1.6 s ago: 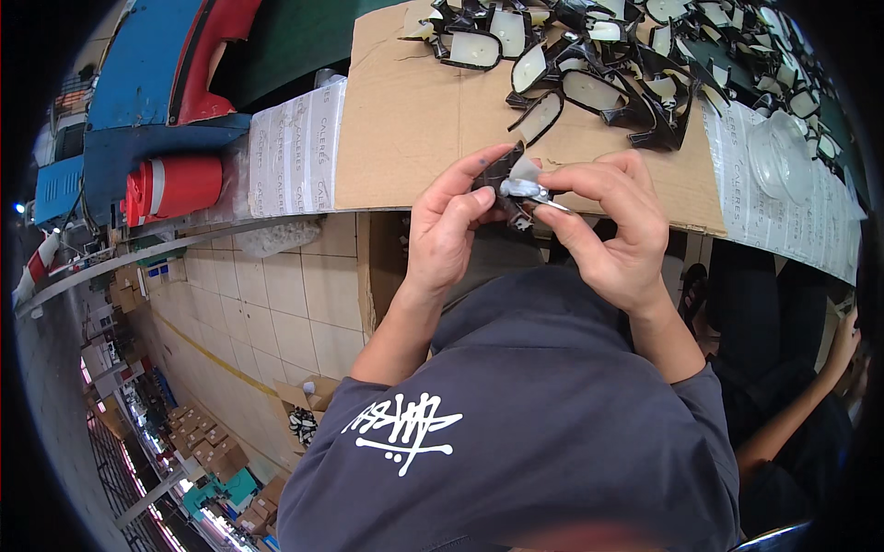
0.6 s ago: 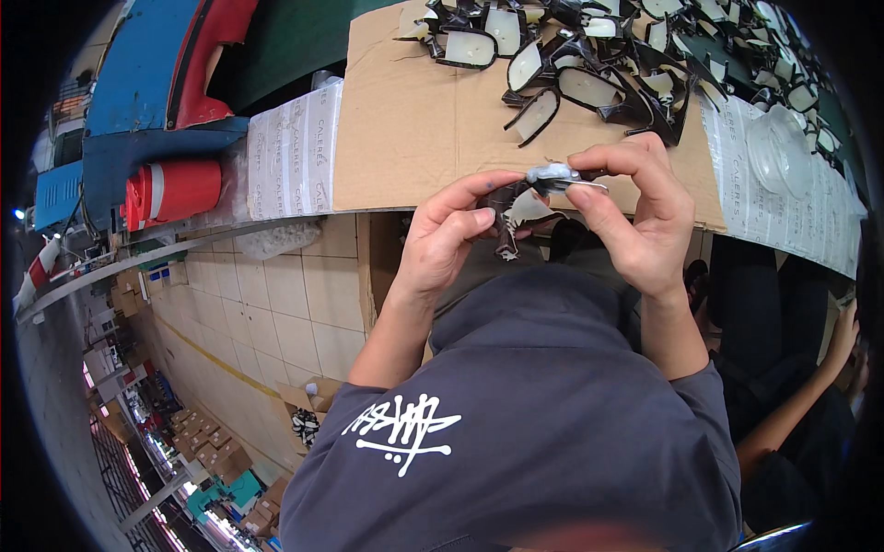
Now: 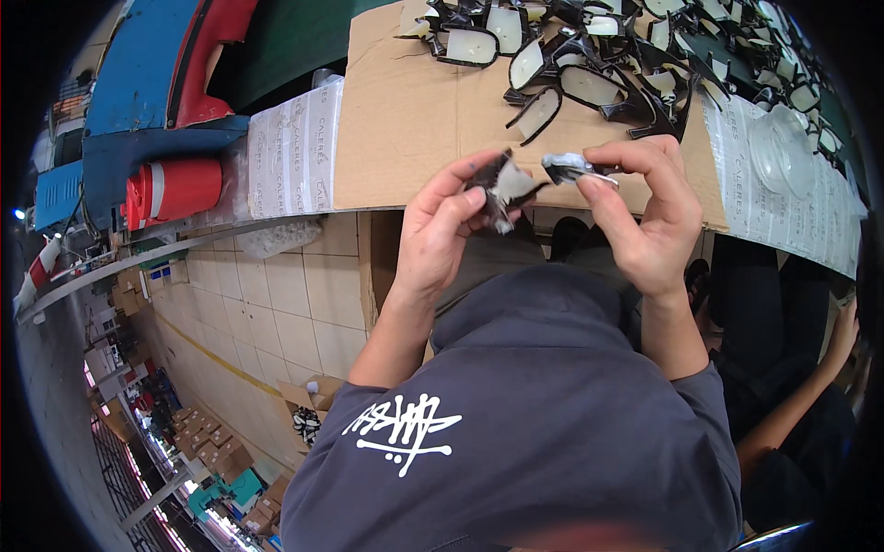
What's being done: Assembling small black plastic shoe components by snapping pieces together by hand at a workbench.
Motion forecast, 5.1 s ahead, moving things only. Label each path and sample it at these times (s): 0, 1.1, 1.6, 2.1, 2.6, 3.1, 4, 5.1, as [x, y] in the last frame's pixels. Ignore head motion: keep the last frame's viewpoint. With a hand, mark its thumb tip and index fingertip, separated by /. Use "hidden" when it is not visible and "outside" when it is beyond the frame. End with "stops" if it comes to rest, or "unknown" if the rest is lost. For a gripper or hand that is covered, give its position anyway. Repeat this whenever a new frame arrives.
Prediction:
black binder clip with white pad: [568, 167] [558, 166] [551, 172] [589, 139] [588, 152] [595, 153] [566, 173] [530, 210]
black and white plastic shoe heel: [501, 186] [501, 177] [495, 182] [418, 194] hidden hidden hidden hidden
black and white plastic shoe heel: [536, 113] [536, 113] [536, 113] [536, 113] [536, 113] [516, 107] [474, 160] [499, 161]
left hand: [477, 194]/[500, 157] [477, 179]/[493, 138] [465, 177]/[486, 148] [381, 194]/[421, 154] [395, 191]/[395, 172] [530, 120]/[525, 86] [490, 181]/[471, 124] [492, 183]/[481, 139]
right hand: [590, 184]/[599, 159] [576, 180]/[583, 161] [574, 183]/[581, 160] [602, 145]/[605, 129] [605, 158]/[606, 138] [615, 155]/[614, 136] [588, 176]/[589, 153] [550, 231]/[562, 202]

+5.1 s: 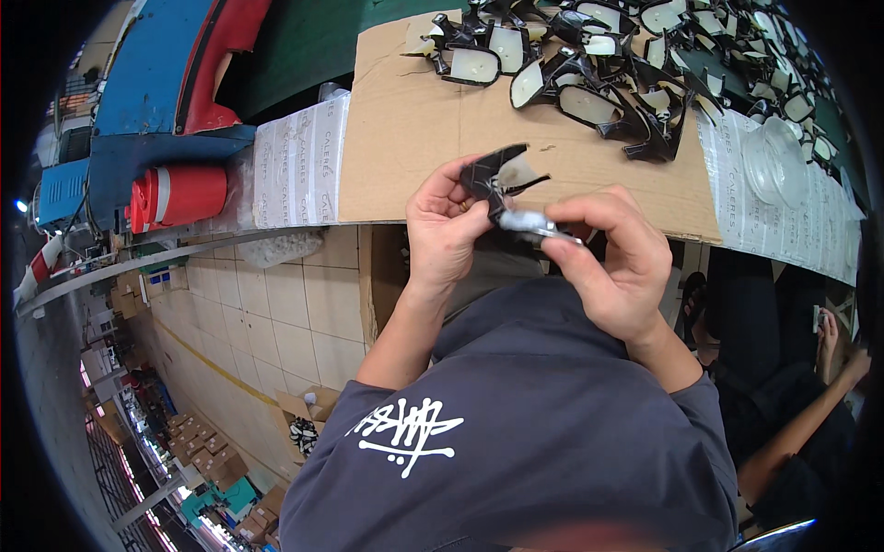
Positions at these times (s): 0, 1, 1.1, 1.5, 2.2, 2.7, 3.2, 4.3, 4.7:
black binder clip with white pad: [528, 225] [577, 160] [566, 174] [550, 181] [599, 160] [597, 169] [596, 170] [516, 208] [541, 197]
black and white plastic shoe heel: [499, 178] [509, 190] [509, 183] [506, 180] [374, 257] hidden hidden hidden hidden
black and white plastic shoe heel: [472, 65] [472, 65] [472, 65] [472, 65] [472, 65] [476, 61] [418, 125] [491, 196] [490, 201]
left hand: [492, 199]/[482, 156] [505, 219]/[494, 158] [506, 214]/[492, 152] [504, 212]/[489, 150] [358, 276]/[371, 230] [503, 95]/[504, 51] [444, 130]/[440, 114] [504, 215]/[499, 150] [501, 226]/[500, 159]
right hand: [547, 246]/[558, 218] [591, 173]/[604, 157] [579, 188]/[593, 170] [565, 196]/[575, 181] [615, 163]/[617, 148] [614, 171]/[615, 155] [614, 173]/[615, 156] [542, 225]/[542, 202] [561, 216]/[567, 184]

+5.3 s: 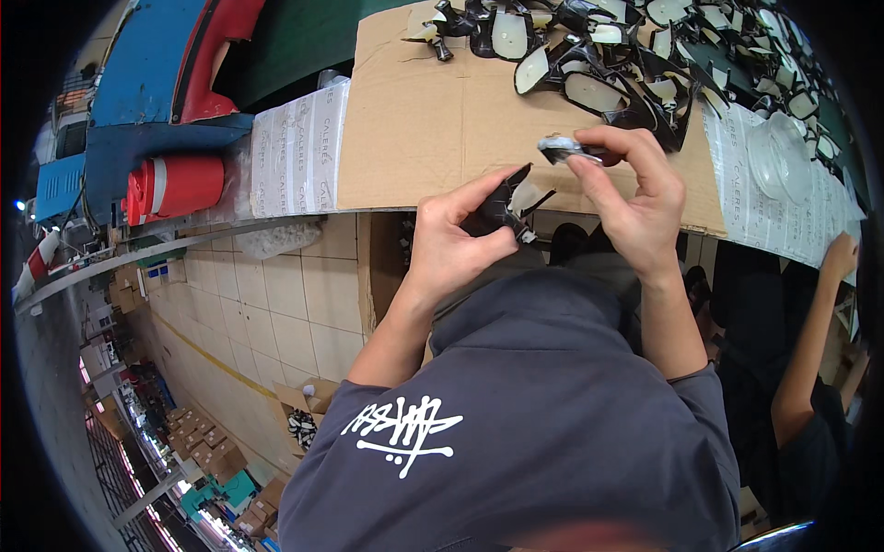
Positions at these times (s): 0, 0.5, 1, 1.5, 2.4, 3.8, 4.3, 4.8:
black binder clip with white pad: [561, 148] [534, 185] [586, 144] [593, 163] [569, 160] [556, 163] [577, 139] [549, 181]
black and white plastic shoe heel: [508, 207] [497, 190] [457, 213] hidden hidden hidden hidden hidden
black and white plastic shoe heel: [437, 44] [437, 44] [437, 44] [437, 44] [512, 142] [527, 174] [525, 189] [522, 171]
left hand: [513, 230]/[509, 169] [507, 221]/[499, 156] [454, 239]/[449, 171] [420, 139]/[405, 99] [477, 142]/[485, 124] [501, 184]/[504, 153] [497, 196]/[499, 165] [488, 185]/[492, 159]
right hand: [576, 163]/[582, 141] [551, 200]/[556, 179] [603, 154]/[608, 131] [608, 167]/[610, 148] [590, 179]/[595, 140] [572, 181]/[582, 153] [594, 155]/[601, 130] [564, 200]/[574, 175]

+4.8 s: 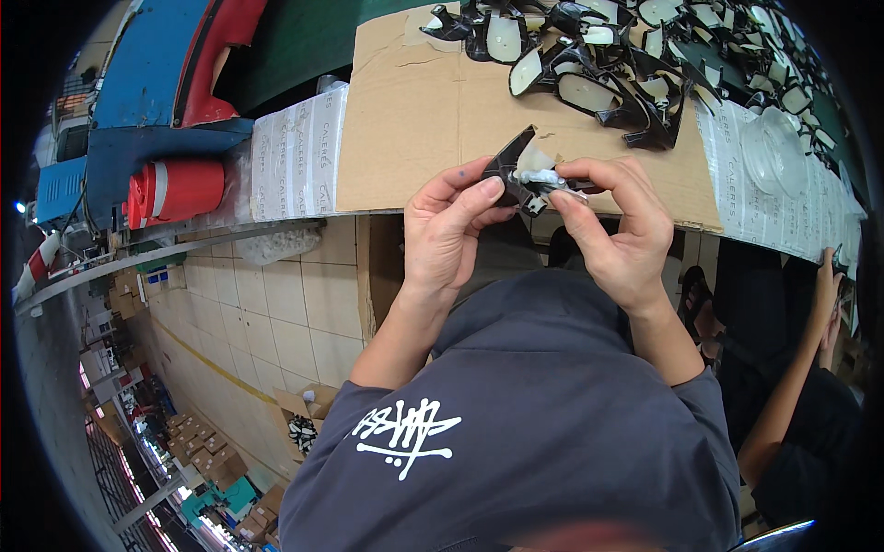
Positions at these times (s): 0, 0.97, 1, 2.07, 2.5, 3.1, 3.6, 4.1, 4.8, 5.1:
black binder clip with white pad: [544, 179] [596, 163] [596, 163] [755, 115] [772, 150] [777, 139] [771, 125] [750, 115] [545, 145] [557, 176]
black and white plastic shoe heel: [518, 171] [390, 238] [403, 235] hidden hidden hidden hidden hidden hidden hidden
black and white plastic shoe heel: [528, 72] [528, 72] [528, 72] [435, 105] [440, 110] [445, 106] [451, 99] [490, 101] [518, 140] [521, 139]
left hand: [485, 185]/[489, 160] [359, 226]/[359, 220] [362, 217]/[360, 211] [406, 96]/[444, 100] [409, 109]/[443, 96] [412, 114]/[445, 92] [421, 113]/[449, 89] [464, 112]/[483, 98] [494, 150]/[512, 121] [496, 148]/[515, 123]
right hand: [559, 198]/[569, 173] [614, 166]/[612, 149] [613, 167]/[611, 149] [760, 137]/[776, 124] [779, 149]/[786, 144] [788, 148]/[793, 142] [783, 137]/[787, 130] [765, 124]/[767, 93] [570, 169]/[581, 129] [586, 198]/[596, 158]

